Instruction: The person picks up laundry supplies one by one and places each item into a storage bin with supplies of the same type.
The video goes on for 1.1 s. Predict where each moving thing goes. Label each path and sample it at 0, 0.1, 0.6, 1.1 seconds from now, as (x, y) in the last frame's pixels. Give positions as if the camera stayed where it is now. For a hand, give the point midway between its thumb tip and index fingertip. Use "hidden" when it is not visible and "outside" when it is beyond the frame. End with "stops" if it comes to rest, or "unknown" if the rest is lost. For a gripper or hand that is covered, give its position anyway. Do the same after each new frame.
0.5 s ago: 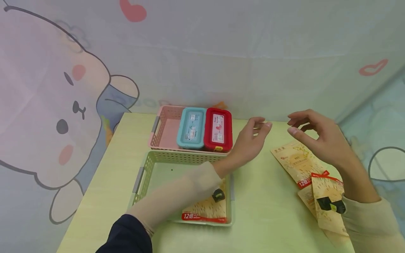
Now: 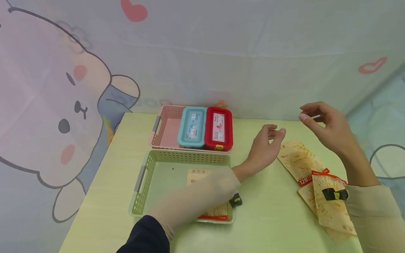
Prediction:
left hand: (275, 127) (276, 130) (270, 133) (273, 147)
right hand: (293, 115) (295, 115) (297, 120) (299, 126)

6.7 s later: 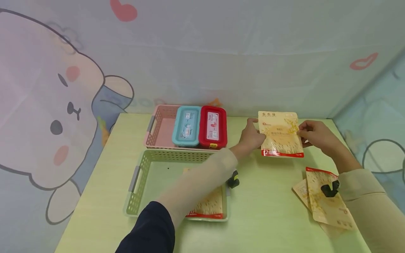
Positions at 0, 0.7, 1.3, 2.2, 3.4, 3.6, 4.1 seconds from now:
yellow laundry pouch with red stripe: (280, 134) (276, 128) (269, 127) (253, 128) (240, 130) (238, 130) hidden
left hand: (255, 128) (251, 122) (245, 120) (232, 122) (219, 125) (217, 125) unknown
right hand: (289, 131) (288, 126) (280, 125) (267, 125) (256, 126) (254, 126) unknown

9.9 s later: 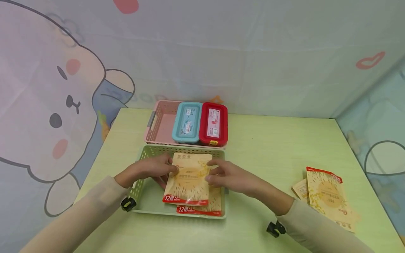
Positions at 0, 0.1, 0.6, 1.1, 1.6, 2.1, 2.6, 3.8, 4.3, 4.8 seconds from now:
yellow laundry pouch with red stripe: (189, 179) (188, 179) (184, 183) (179, 185) stops
left hand: (178, 170) (178, 171) (176, 174) (170, 173) (169, 174) (169, 173) (170, 172) (201, 153) (209, 143) (221, 129)
right hand: (204, 169) (203, 170) (199, 173) (194, 179) (191, 180) (192, 179) (193, 177) (208, 176) (217, 173) (230, 162)

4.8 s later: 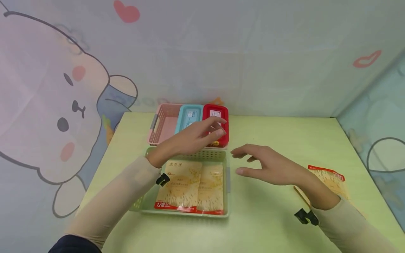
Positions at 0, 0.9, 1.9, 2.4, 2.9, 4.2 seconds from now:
left hand: (222, 129) (235, 119) (257, 123) (272, 134) (291, 142) (300, 175)
right hand: (231, 161) (254, 141) (280, 126) (294, 122) (301, 129) (324, 164)

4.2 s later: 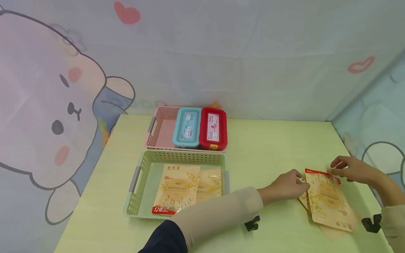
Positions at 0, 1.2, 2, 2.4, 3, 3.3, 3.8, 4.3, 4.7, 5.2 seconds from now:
yellow laundry pouch with red stripe: (328, 200) (328, 199) (320, 180) (314, 169) (312, 154) (309, 146) (300, 132) (294, 131) (290, 133) (284, 133)
left hand: (298, 179) (306, 188) (292, 171) (291, 158) (284, 145) (279, 141) (270, 133) (267, 129) (264, 128) (259, 127)
right hand: (321, 167) (324, 176) (319, 165) (316, 159) (314, 151) (311, 148) (306, 147) (301, 145) (299, 144) (296, 140)

